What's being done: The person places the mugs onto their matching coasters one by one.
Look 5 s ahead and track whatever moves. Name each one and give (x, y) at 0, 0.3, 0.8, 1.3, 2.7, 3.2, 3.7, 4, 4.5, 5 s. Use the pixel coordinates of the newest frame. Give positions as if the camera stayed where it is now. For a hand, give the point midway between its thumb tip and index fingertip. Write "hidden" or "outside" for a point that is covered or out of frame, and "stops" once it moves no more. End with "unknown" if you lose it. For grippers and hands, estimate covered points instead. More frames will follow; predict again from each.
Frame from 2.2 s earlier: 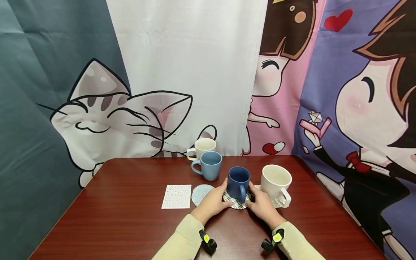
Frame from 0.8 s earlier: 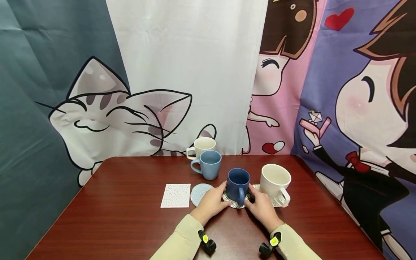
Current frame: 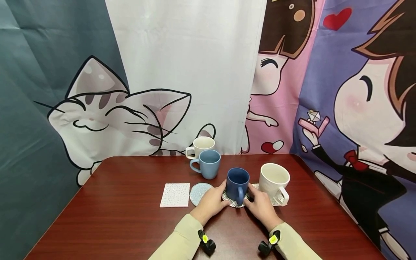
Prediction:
left hand: (228, 192) (228, 192) (228, 192) (229, 192) (217, 169) (208, 164) (198, 162) (195, 162) stops
right hand: (244, 192) (245, 192) (244, 191) (245, 192) (237, 166) (228, 165) (221, 169) (216, 175) (209, 184) (205, 195)

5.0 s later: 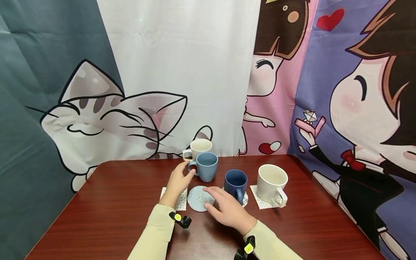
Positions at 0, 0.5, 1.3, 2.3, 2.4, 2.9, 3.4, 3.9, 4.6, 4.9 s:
left hand: (191, 165) (191, 166) (190, 167) (192, 174) (193, 175) (197, 179) (200, 180) (204, 176) stops
right hand: (203, 198) (203, 205) (204, 211) stops

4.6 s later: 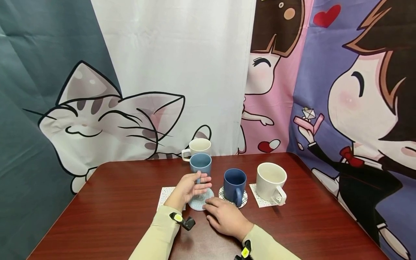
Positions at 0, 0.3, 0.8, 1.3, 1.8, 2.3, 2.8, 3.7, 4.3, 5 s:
light blue mug: (201, 167) (200, 166) (200, 164) (197, 168) (199, 173) (196, 177) (199, 181) (198, 184) stops
left hand: (204, 174) (203, 174) (202, 173) (197, 177) (193, 182) (186, 186) (186, 190) (186, 194) (189, 197) (190, 197)

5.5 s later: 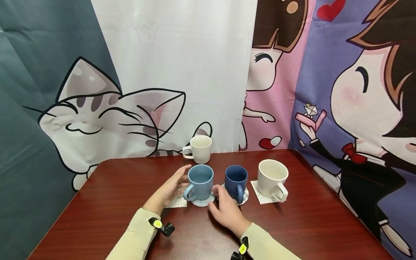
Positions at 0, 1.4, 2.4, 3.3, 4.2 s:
left hand: (187, 167) (189, 169) (189, 173) (190, 176) (190, 177)
right hand: (210, 197) (207, 190) (209, 188) stops

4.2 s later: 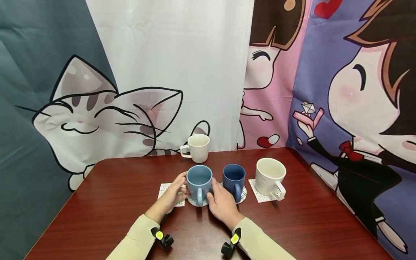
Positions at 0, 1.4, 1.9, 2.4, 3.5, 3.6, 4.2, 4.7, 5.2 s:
white mug with square handle: (199, 148) (199, 148) (199, 148) (199, 148) (198, 149) (198, 149) (193, 152) stops
left hand: (187, 176) (183, 162) (182, 149) (177, 144) (181, 149) (183, 151) (188, 159) stops
right hand: (209, 187) (208, 167) (211, 160) (213, 158) (218, 159) stops

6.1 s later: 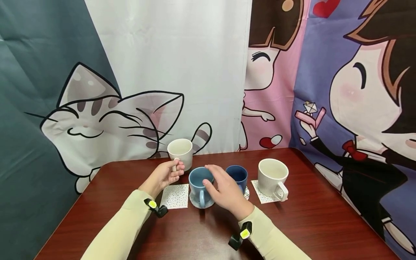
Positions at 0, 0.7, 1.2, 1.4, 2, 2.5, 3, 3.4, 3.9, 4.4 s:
white mug with square handle: (180, 154) (173, 157) (169, 163) (167, 167) (166, 174) (166, 178) (169, 180) stops
left hand: (179, 163) (171, 167) (168, 175) (167, 179) (165, 186) (166, 190) (169, 193) (171, 195) (173, 195) (153, 187)
right hand: (203, 174) (182, 199) (172, 214) (171, 216) (173, 220) (173, 221) (174, 222) (173, 222) (173, 222) (179, 206)

